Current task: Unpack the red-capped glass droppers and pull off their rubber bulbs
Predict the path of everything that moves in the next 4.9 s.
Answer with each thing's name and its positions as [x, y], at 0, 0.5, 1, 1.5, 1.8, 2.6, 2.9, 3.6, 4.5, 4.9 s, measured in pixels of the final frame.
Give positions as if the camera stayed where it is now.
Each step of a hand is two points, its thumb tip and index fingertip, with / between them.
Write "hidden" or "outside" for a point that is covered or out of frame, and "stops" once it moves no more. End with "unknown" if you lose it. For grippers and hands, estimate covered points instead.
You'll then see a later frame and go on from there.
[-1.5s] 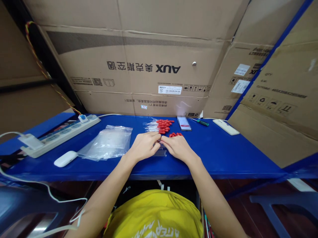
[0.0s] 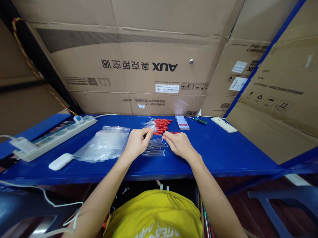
left hand: [154, 130]/[148, 140] [156, 132]/[147, 141] [153, 130]/[145, 140] [152, 129]/[144, 139] [152, 128]/[144, 139] [155, 139]/[157, 142] [155, 139]/[154, 143] [153, 139]/[155, 142] [156, 139]/[157, 142] [153, 140]/[155, 143]
right hand: [163, 137]/[165, 140] [159, 138]/[161, 140] stops

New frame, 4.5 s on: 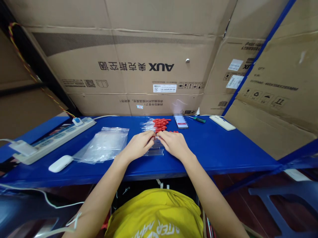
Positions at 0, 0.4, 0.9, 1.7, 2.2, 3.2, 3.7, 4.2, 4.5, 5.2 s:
red rubber bulb: hidden hidden hidden [156, 137] [100, 112] [151, 138] [156, 136] [159, 133] [181, 125] [173, 133]
glass dropper tube: hidden hidden hidden hidden hidden [148, 139] [151, 137] [152, 135] [155, 140] [155, 141]
clear plastic dropper sleeve: hidden hidden hidden [158, 137] [178, 123] hidden hidden hidden hidden hidden
left hand: [155, 138]/[156, 141] [151, 140]/[154, 143] [152, 140]/[154, 143] [155, 138]/[153, 140] [109, 114]/[113, 123] [152, 137]/[152, 135] [155, 135]/[156, 129] [154, 134]/[155, 134] [154, 141]/[155, 138] [155, 141]/[152, 136]
right hand: [158, 138]/[159, 138] [156, 139]/[158, 140] [156, 139]/[159, 141] [159, 138]/[159, 139] [176, 129]/[175, 131] [158, 144]/[155, 143] [156, 141]/[154, 135] [158, 134]/[158, 134] [179, 128]/[177, 127] [175, 133]/[170, 133]

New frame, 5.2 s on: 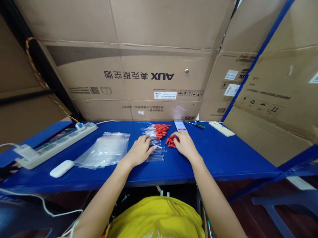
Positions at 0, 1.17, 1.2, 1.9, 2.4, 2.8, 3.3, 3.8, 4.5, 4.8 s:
red-capped glass dropper: hidden [156, 135] [156, 136] [160, 140] [159, 142] [125, 125] [148, 134] [154, 139] hidden hidden
clear plastic dropper sleeve: hidden hidden hidden [170, 134] [170, 136] [188, 127] hidden hidden hidden hidden
red-capped glass dropper: hidden [132, 138] [132, 138] [132, 138] [132, 138] [132, 138] hidden hidden [134, 139] [139, 130]
left hand: [156, 146]/[153, 141] [156, 139]/[158, 131] [156, 139]/[158, 132] [159, 144]/[155, 150] [156, 143]/[151, 152] [127, 127]/[129, 127] [149, 135]/[148, 133] [155, 140]/[154, 145] [135, 142]/[134, 142] [139, 138]/[139, 132]
right hand: [175, 138]/[171, 138] [159, 142]/[158, 141] [159, 142]/[159, 141] [165, 130]/[161, 139] [172, 128]/[169, 137] [192, 122]/[189, 132] [156, 148]/[155, 147] [156, 145]/[155, 142] [177, 137]/[177, 136] [176, 134]/[176, 131]

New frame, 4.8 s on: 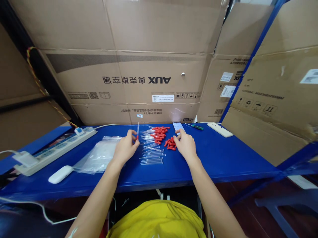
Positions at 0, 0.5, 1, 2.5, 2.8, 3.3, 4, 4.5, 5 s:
red-capped glass dropper: [138, 134] [154, 139] [155, 142] [144, 132] [152, 138] [152, 140] hidden hidden hidden
left hand: [138, 141]/[138, 136] [153, 141]/[154, 145] [153, 142]/[152, 148] [144, 134]/[143, 132] [152, 138]/[151, 141] [153, 142]/[154, 142] [154, 151]/[154, 143] [155, 152]/[155, 145] [151, 140]/[152, 132]
right hand: [174, 137]/[174, 134] [158, 143]/[158, 144] [157, 146]/[158, 146] [152, 154]/[154, 153] [153, 151]/[154, 145] [174, 134]/[176, 139] [182, 137]/[181, 139] [157, 142]/[158, 142] [155, 133]/[156, 133]

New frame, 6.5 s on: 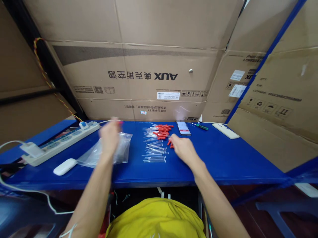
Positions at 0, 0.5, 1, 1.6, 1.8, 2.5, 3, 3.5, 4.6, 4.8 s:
red-capped glass dropper: [119, 122] [141, 128] [151, 136] [158, 141] [154, 139] hidden hidden hidden hidden hidden
red-capped glass dropper: hidden hidden hidden hidden hidden [161, 126] [161, 123] [158, 122] [116, 102] [148, 115]
clear plastic dropper sleeve: hidden hidden hidden hidden hidden hidden hidden [161, 123] [182, 111] [176, 115]
left hand: [118, 122]/[121, 133] [143, 129]/[142, 128] [154, 138]/[150, 136] [159, 141]/[156, 147] [156, 138]/[156, 143] [159, 136]/[162, 131] [159, 127]/[160, 126] [158, 125]/[159, 123] [125, 104]/[128, 110] [146, 117]/[147, 117]
right hand: [170, 139]/[171, 141] [164, 138]/[163, 138] [158, 147]/[158, 148] [158, 145]/[157, 144] [168, 139]/[168, 139] [173, 122]/[176, 125] [164, 120]/[162, 120] [160, 125]/[159, 126] [179, 118]/[179, 119] [175, 119]/[174, 120]

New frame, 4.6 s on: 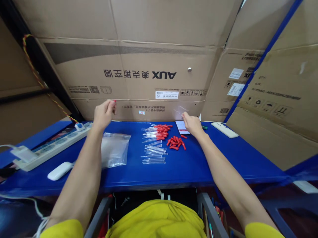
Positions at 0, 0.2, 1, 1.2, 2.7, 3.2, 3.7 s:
red-capped glass dropper: [115, 102] [148, 116] [156, 127] [157, 130] hidden hidden hidden
clear plastic dropper sleeve: [182, 111] [176, 115] hidden hidden hidden hidden hidden
red-capped glass dropper: hidden hidden hidden hidden [161, 132] [158, 123] [159, 127]
left hand: [124, 105]/[127, 110] [145, 117]/[147, 117] [157, 128]/[156, 127] [158, 127]/[157, 129] [161, 139]/[160, 137] [163, 124]/[157, 123] [158, 126]/[153, 132]
right hand: [180, 118]/[179, 119] [175, 119]/[175, 120] [154, 146]/[156, 144] [156, 138]/[159, 137] [170, 128]/[172, 130] [160, 130]/[159, 130] [161, 131]/[160, 131]

